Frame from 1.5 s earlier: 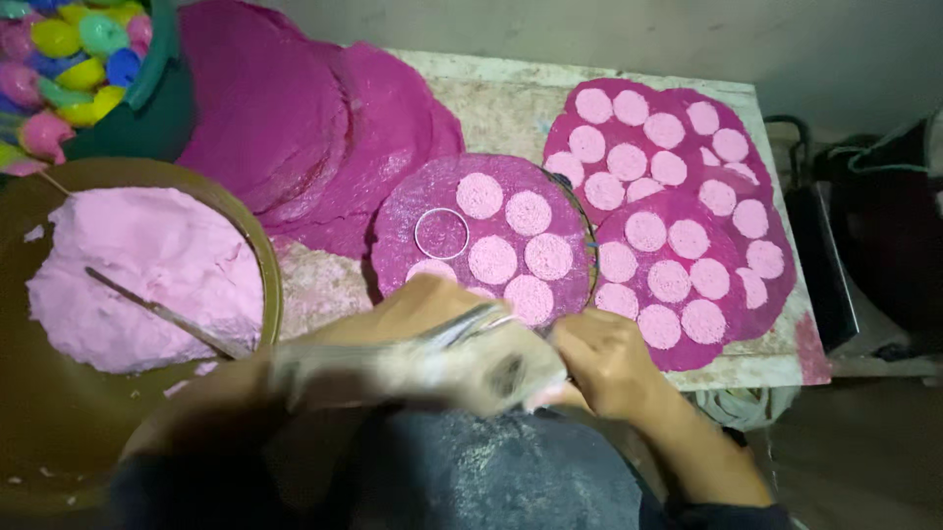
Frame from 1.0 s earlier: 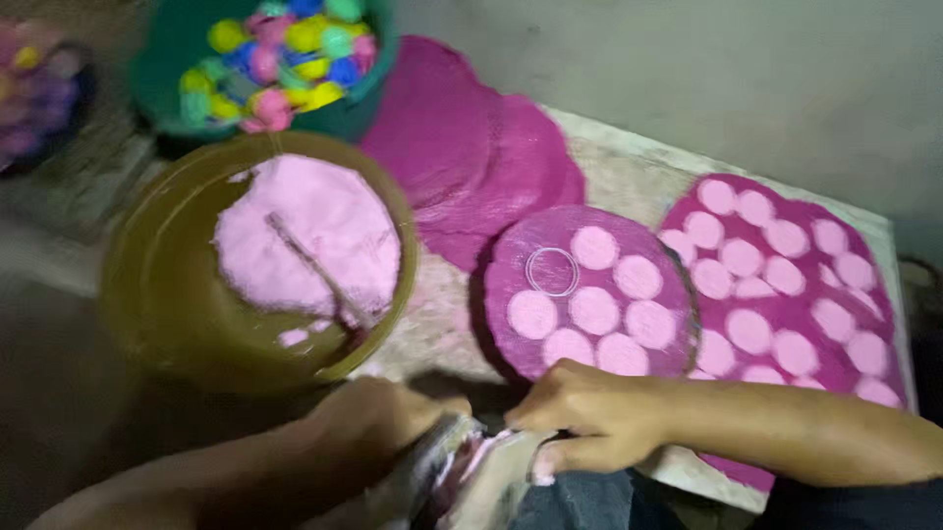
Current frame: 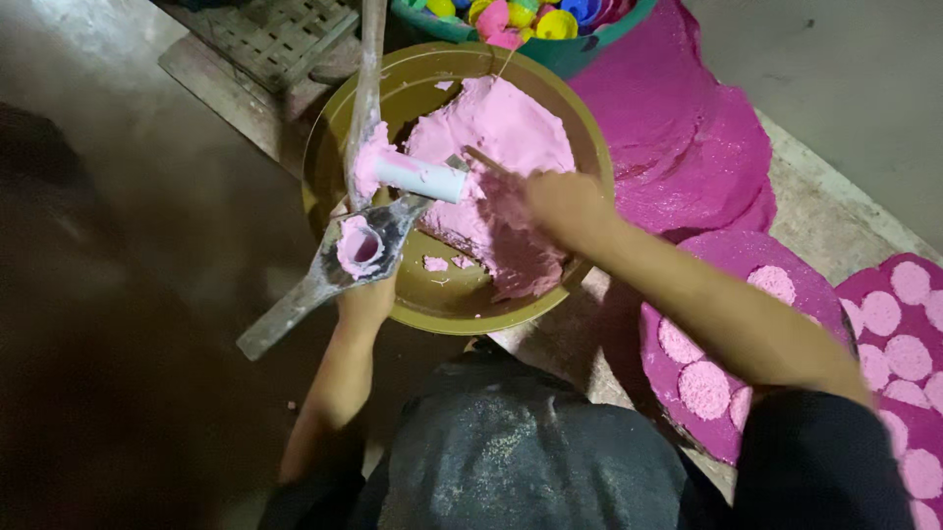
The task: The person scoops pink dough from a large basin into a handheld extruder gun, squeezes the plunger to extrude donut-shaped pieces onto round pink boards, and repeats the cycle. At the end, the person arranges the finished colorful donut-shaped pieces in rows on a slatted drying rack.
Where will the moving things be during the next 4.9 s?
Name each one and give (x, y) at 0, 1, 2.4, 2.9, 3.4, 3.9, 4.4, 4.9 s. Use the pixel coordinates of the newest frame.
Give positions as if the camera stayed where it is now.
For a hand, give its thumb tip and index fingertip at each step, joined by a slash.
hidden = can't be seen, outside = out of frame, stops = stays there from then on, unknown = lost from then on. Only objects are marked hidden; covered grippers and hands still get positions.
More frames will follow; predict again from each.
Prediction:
wooden dough extruder press: (368, 228) (373, 232) (436, 209) (451, 213) (406, 181) (435, 162) (475, 208) (463, 210)
long dough spatula: (494, 165) (552, 280) (546, 228) (538, 227) (518, 176) (522, 197) (508, 218) (491, 226)
left hand: (398, 245)/(390, 233) (406, 224)/(375, 196) (466, 217)/(462, 203) (467, 214)/(454, 161) (436, 178)/(412, 142) (451, 173)/(416, 110) (490, 216)/(473, 151) (469, 224)/(462, 167)
right hand: (538, 212)/(546, 201) (591, 281)/(565, 287) (636, 255)/(612, 229) (601, 271)/(583, 236) (579, 246)/(554, 193) (538, 229)/(530, 198) (535, 236)/(538, 226) (533, 242)/(531, 228)

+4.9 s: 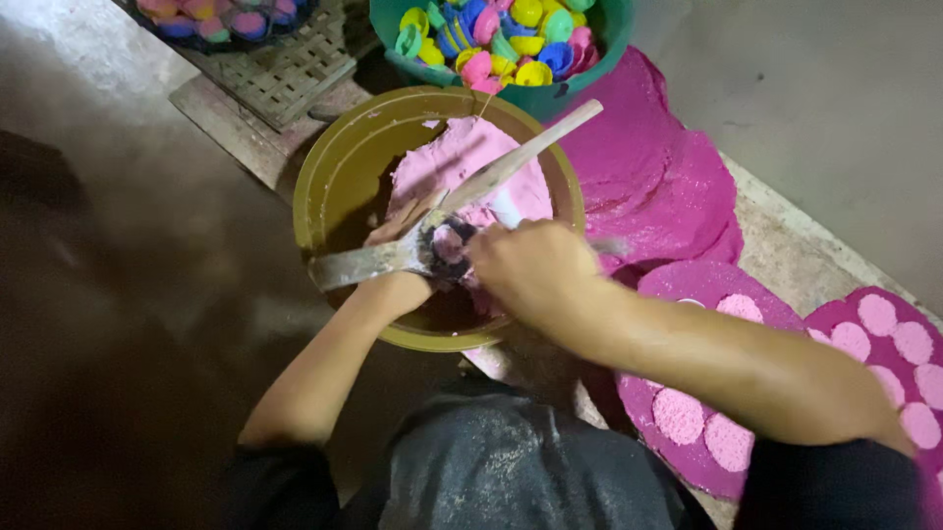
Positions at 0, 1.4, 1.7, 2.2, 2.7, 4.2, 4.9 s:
wooden dough extruder press: (439, 238) (623, 363) (660, 493) (746, 456) (844, 513) (735, 407) (707, 385)
long dough spatula: (464, 253) hidden (417, 312) stops
round woven tray with pink mat: (710, 380) (710, 380) (710, 380) (710, 380) (671, 386) (689, 388) (689, 388)
left hand: (445, 253)/(439, 198) (560, 392)/(596, 351) (605, 469)/(652, 443) (668, 395)/(682, 369) (588, 324)/(585, 300) (670, 291)/(693, 278) (626, 269)/(649, 275)
right hand: (503, 268)/(502, 255) (782, 343)/(726, 276) outside outside/(708, 485) outside/(770, 491) (787, 491)/(744, 514) (751, 435)/(721, 481)

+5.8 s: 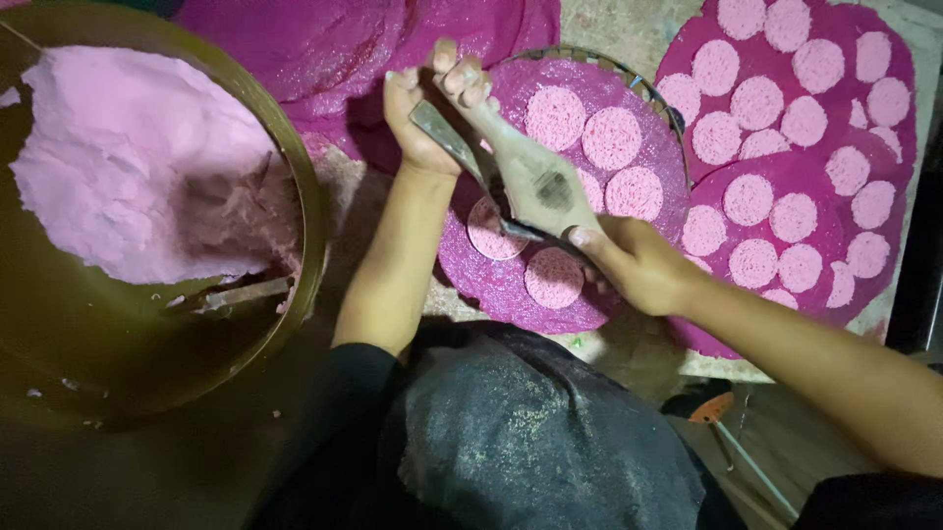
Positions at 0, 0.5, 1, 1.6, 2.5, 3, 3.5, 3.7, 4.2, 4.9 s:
wooden dough extruder press: (530, 188) (515, 212) (725, 233) (605, 120) (343, 19) (343, 19) (343, 19) (343, 19) (343, 19) hidden
white plastic shaping ring: (497, 228) (501, 229) (503, 230) (417, 256) (366, 282) (345, 293) (345, 293) hidden hidden hidden
left hand: (415, 77)/(441, 80) (391, 86)/(439, 77) (510, 260)/(479, 180) (434, 277)/(372, 207) (391, 306)/(362, 250) (341, 434)/(344, 382) outside outside outside outside
right hand: (585, 230)/(587, 261) (585, 286)/(560, 228) (711, 331)/(684, 266) (580, 236)/(574, 206) (410, 190)/(434, 149) (411, 357)/(397, 330) (179, 449)/(147, 435) outside outside outside

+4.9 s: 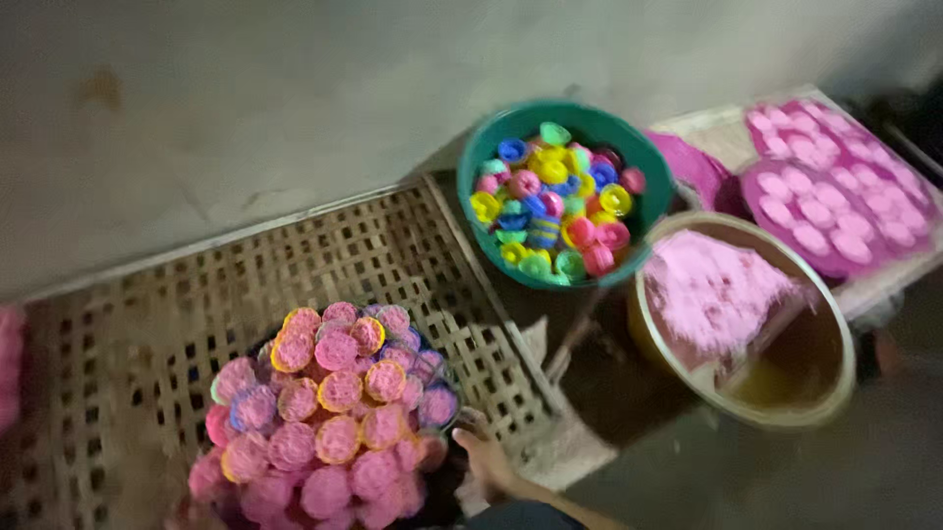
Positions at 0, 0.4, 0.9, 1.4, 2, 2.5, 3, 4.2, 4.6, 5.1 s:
black woven steamer tray: (332, 434) (326, 465) (406, 434) (474, 397) (570, 303) (687, 222) (678, 216) stops
pile of dough-filled molds: (324, 417) (321, 443) (374, 403) (283, 353) (318, 324) stops
yellow plastic mold: hidden hidden hidden hidden hidden hidden hidden (421, 382) (447, 388) (432, 390)
left hand: (202, 435)/(191, 430) (228, 477)/(242, 448) (262, 450)/(320, 438) (247, 449)/(311, 429) (302, 479)/(301, 447) (282, 445)/(260, 430) (250, 435)/(242, 414) (408, 388)/(423, 359) (427, 401)/(440, 370) (432, 429)/(417, 390)
right hand: (446, 417)/(446, 390) (455, 430)/(446, 413) (533, 382)/(531, 370) (556, 373)/(570, 353) (690, 404)/(702, 377) (742, 300)/(747, 301) (473, 354)/(468, 344) (488, 322)/(486, 318) (460, 404)/(458, 393) (432, 403)/(440, 375)

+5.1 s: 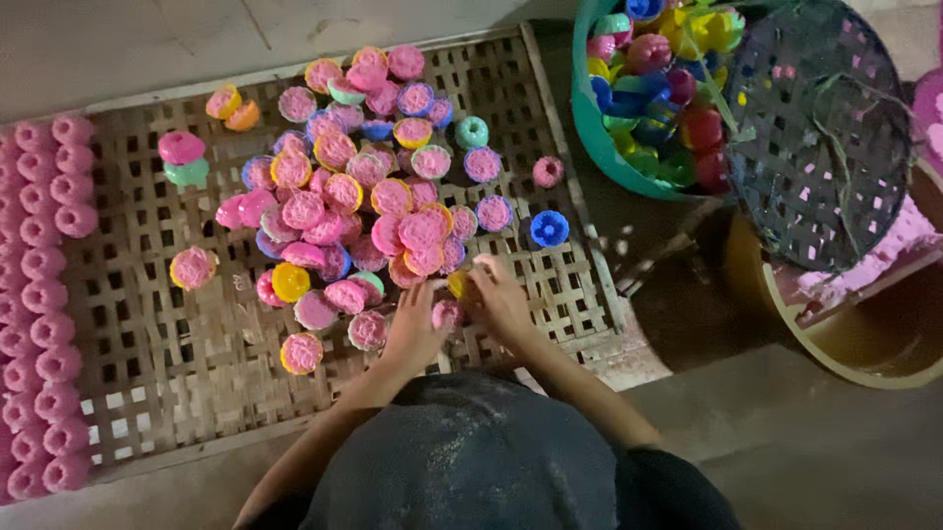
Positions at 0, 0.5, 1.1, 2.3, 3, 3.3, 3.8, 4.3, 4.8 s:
yellow plastic mold: (458, 283) (547, 228) hidden hidden hidden hidden hidden hidden hidden
green plastic mold: (471, 132) (471, 132) (471, 132) (638, 70) (619, 33) stops
green plastic mold: hidden hidden hidden (423, 247) (414, 270) (407, 273) (553, 180) hidden hidden
blue plastic mold: hidden hidden hidden (458, 254) (459, 249) (471, 247) (582, 177) (684, 84) (684, 84)
blue plastic mold: hidden hidden hidden (502, 213) (502, 213) (502, 213) (502, 213) (503, 220) (571, 165)
left hand: (452, 318)/(443, 278) (456, 338)/(450, 300) (446, 197)/(443, 162) (427, 266)/(422, 234) (412, 282)/(407, 249) (405, 285)/(398, 245) (429, 303)/(418, 258) (472, 255)/(475, 228) (429, 224)/(426, 194)
right hand: (456, 296)/(469, 270) (514, 247)/(550, 220) (507, 109)/(532, 57) (581, 147)/(622, 116) (455, 274)/(470, 247) (457, 269)/(470, 243) (567, 175)/(576, 155) (502, 223)/(501, 190) (556, 171)/(578, 153)

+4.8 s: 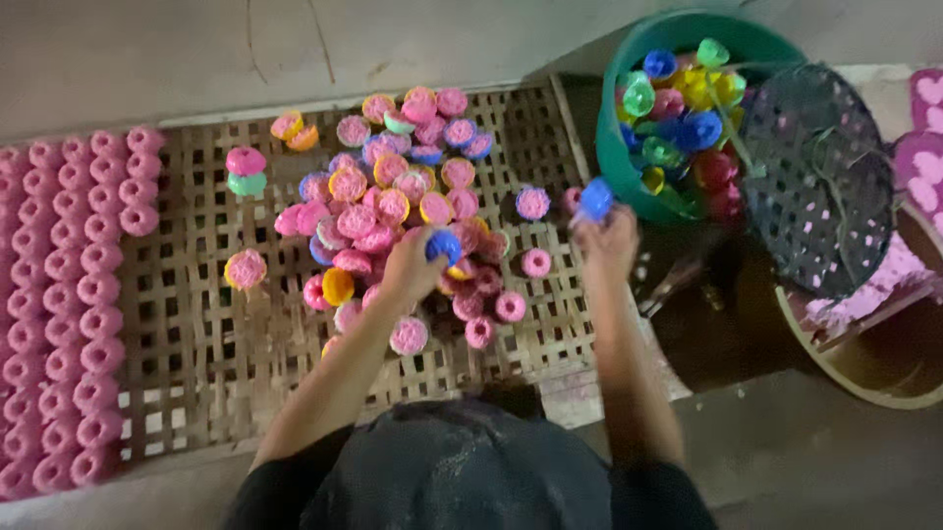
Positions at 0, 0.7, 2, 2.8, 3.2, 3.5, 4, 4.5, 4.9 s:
blue plastic mold: (442, 247) (456, 216) (530, 214) hidden hidden hidden hidden hidden hidden
blue plastic mold: (532, 203) (532, 203) (532, 203) (408, 221) (417, 242) (518, 205) (665, 113) hidden hidden
pink plastic mold: hidden hidden hidden (356, 252) (376, 242) (506, 193) (640, 117) stops
pink plastic mold: hidden hidden hidden (304, 212) (304, 212) (304, 212) (305, 215) (250, 282) (271, 255)
yellow plastic mold: hidden hidden hidden hidden hidden hidden hidden (401, 220) (351, 217)
left hand: (450, 253)/(449, 224) (460, 231)/(458, 199) (399, 236)/(400, 203) (349, 250)/(351, 217) (375, 253)/(371, 214) (424, 257)/(405, 214) (370, 249)/(356, 214) (288, 291)/(239, 262) (306, 273)/(258, 238)
right hand: (579, 206)/(601, 190) (455, 221)/(450, 207) (537, 210)/(540, 178) (413, 238)/(406, 203) (424, 227)/(401, 216) (530, 176)/(510, 170) (444, 152)/(444, 131) (390, 218)/(400, 191) (326, 234)/(341, 177)

